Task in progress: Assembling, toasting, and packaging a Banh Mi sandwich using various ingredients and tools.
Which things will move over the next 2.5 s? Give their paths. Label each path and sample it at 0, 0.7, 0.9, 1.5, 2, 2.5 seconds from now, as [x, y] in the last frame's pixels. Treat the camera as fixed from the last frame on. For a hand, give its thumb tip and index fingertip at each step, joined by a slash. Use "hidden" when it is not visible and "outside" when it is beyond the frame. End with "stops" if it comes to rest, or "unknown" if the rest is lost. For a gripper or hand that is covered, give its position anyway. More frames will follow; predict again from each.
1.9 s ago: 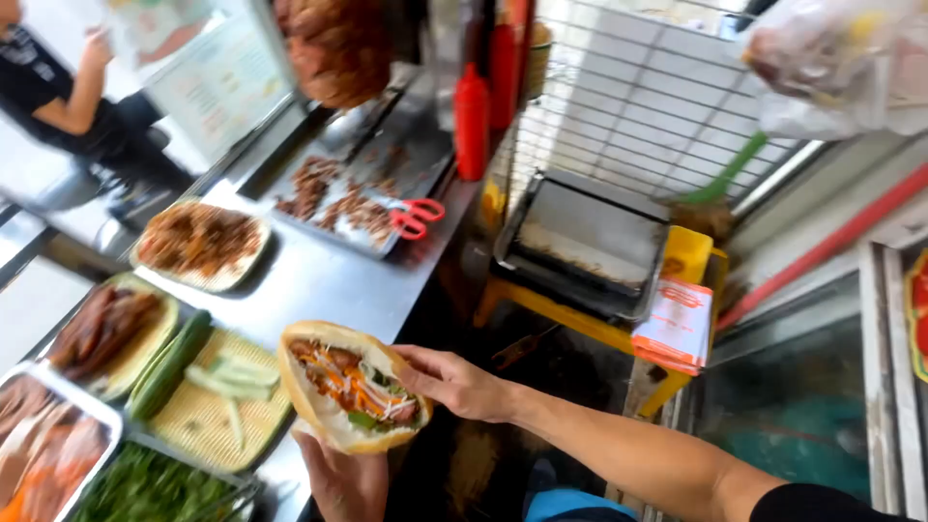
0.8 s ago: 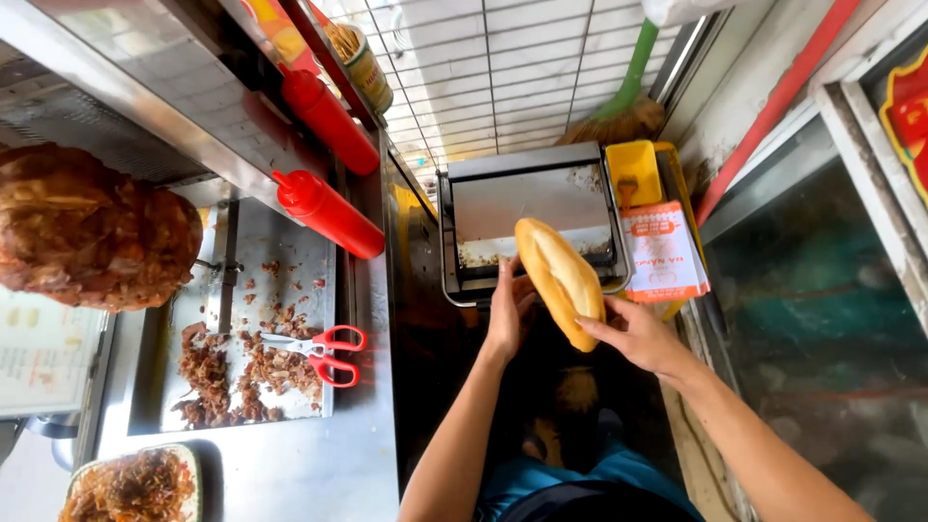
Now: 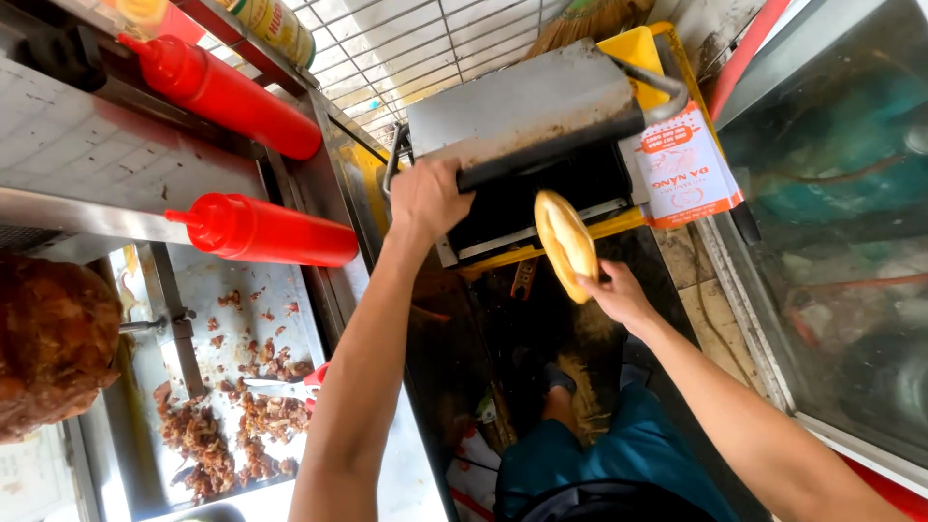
steel sandwich press lid: [522, 110] [522, 140] [517, 156] [511, 181] [544, 193] [544, 193]
left hand: [470, 197]/[455, 182] [482, 263]/[473, 255] [479, 283]/[479, 277] [508, 251]/[495, 250] [563, 336]/[541, 287] outside
right hand: [579, 277]/[592, 263] [527, 224]/[533, 224] [539, 277]/[535, 282] [544, 273]/[535, 276] [552, 350]/[506, 302] outside

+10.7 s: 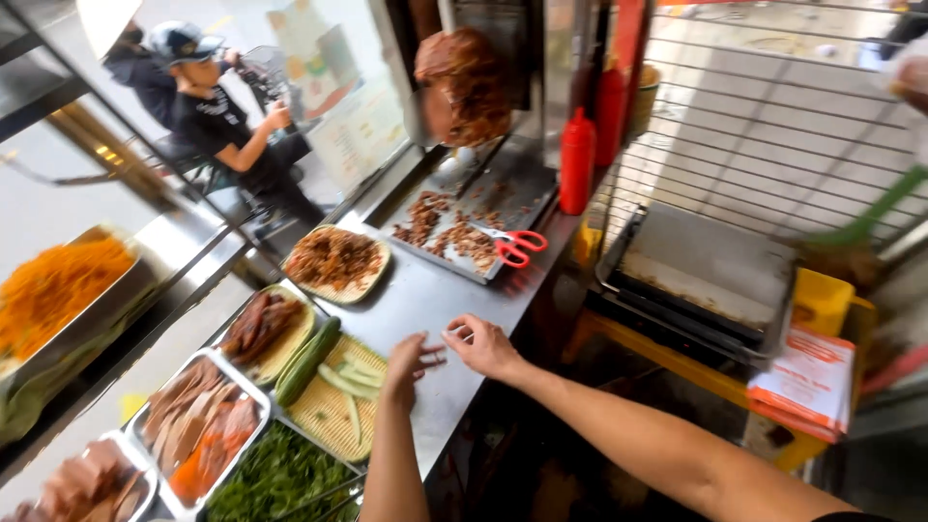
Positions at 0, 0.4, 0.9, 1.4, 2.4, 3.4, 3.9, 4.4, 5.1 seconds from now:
white and orange paper sandwich bag: [805, 378] [805, 378] [805, 378] [805, 378] [805, 378] [828, 318] [828, 333] [803, 340] [722, 198]
left hand: [423, 335]/[423, 325] [386, 216]/[407, 202] [372, 231]/[397, 219] [372, 228]/[397, 221] [390, 245]/[413, 232] [725, 261]/[710, 262] [749, 255]/[745, 249] [752, 271]/[752, 263] [717, 270]/[718, 235]
right hand: [442, 343]/[446, 332] [450, 408]/[446, 394] [420, 419]/[423, 379] [425, 393]/[430, 370] [439, 411]/[439, 409] [814, 353]/[826, 369] [832, 382]/[847, 399] [834, 387]/[831, 397] [743, 243]/[739, 236]

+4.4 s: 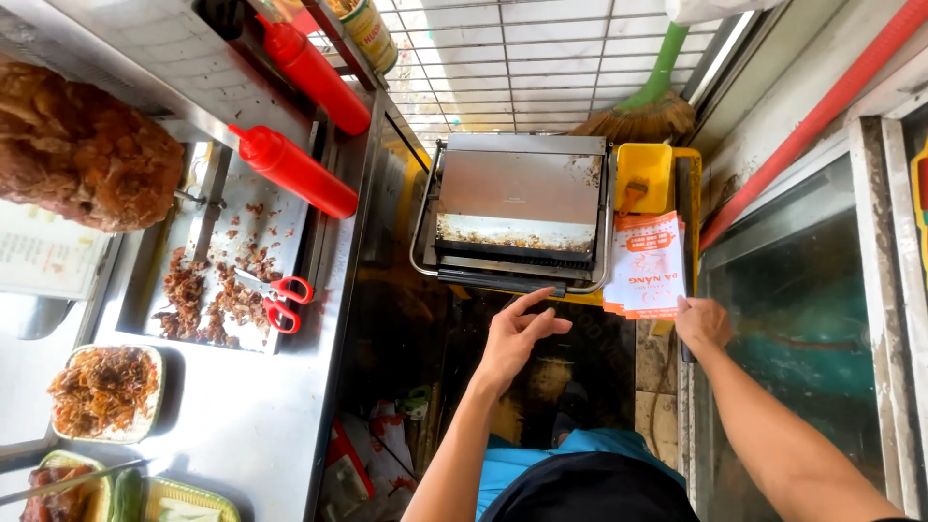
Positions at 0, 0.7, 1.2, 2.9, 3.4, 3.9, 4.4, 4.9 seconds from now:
white and orange paper sandwich bag: [645, 265] [468, 290] outside hidden [393, 468] [466, 368] [454, 380] [274, 517]
metal tongs: [72, 480] [72, 480] [72, 480] outside [365, 338] [510, 275] [478, 293] [384, 296]
left hand: [548, 314]/[550, 290] [510, 334]/[496, 296] [326, 483]/[340, 514] unknown
right hand: [680, 300]/[680, 306] [528, 286]/[526, 268] [338, 473]/[351, 463] outside [364, 435]/[370, 424] [511, 347]/[499, 347] [447, 370]/[441, 371] [354, 374]/[352, 369]

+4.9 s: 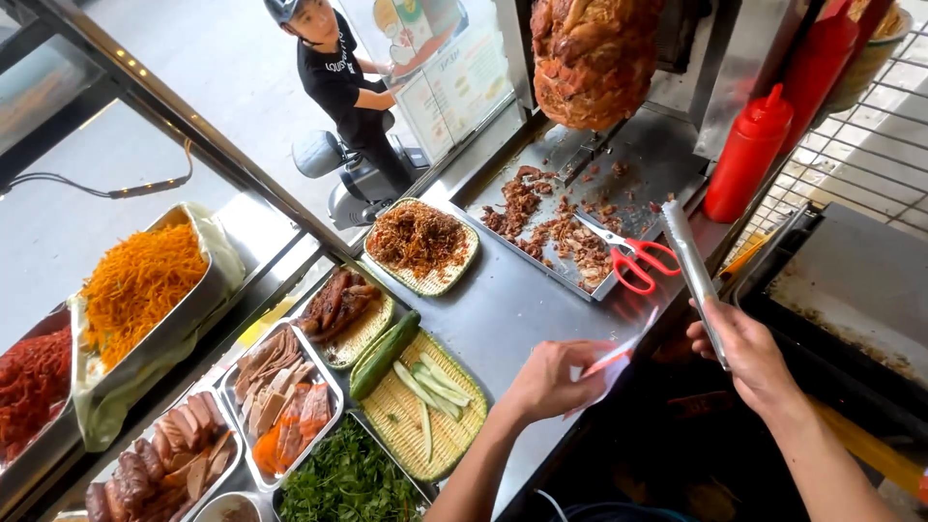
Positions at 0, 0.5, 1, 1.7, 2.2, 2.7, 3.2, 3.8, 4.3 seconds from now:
white and orange paper sandwich bag: [613, 362] [472, 321] [467, 337] stops
metal tongs: [696, 280] [590, 319] [523, 333] hidden hidden hidden hidden hidden hidden
left hand: [600, 383]/[599, 378] [514, 353]/[498, 324] [454, 492]/[445, 464] outside unknown
right hand: [709, 306]/[689, 307] [612, 342]/[616, 341] [540, 350]/[548, 327] outside outside unknown

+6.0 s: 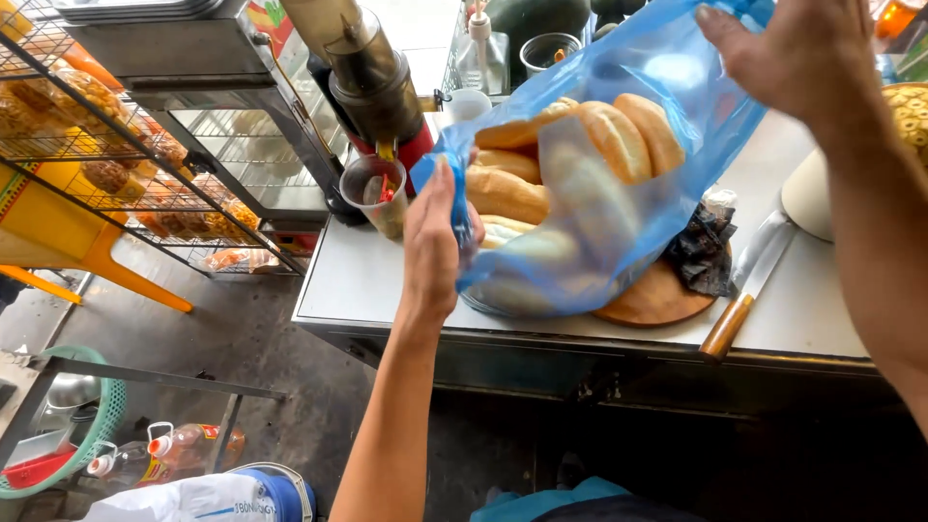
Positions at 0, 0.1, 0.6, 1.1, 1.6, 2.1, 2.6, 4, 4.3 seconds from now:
blue plastic bag of baguettes: [587, 181] [562, 177] [496, 190] [445, 246] [445, 246] hidden hidden hidden hidden
plain baguette: hidden hidden [455, 228] [514, 144] outside outside outside outside outside
left hand: [435, 163]/[476, 155] [454, 182]/[496, 178] [379, 183]/[327, 153] [561, 227]/[489, 132] outside outside outside outside outside
right hand: [708, 27]/outside [627, 11]/outside [555, 206]/[591, 103] [733, 212]/[770, 159] outside outside outside outside outside

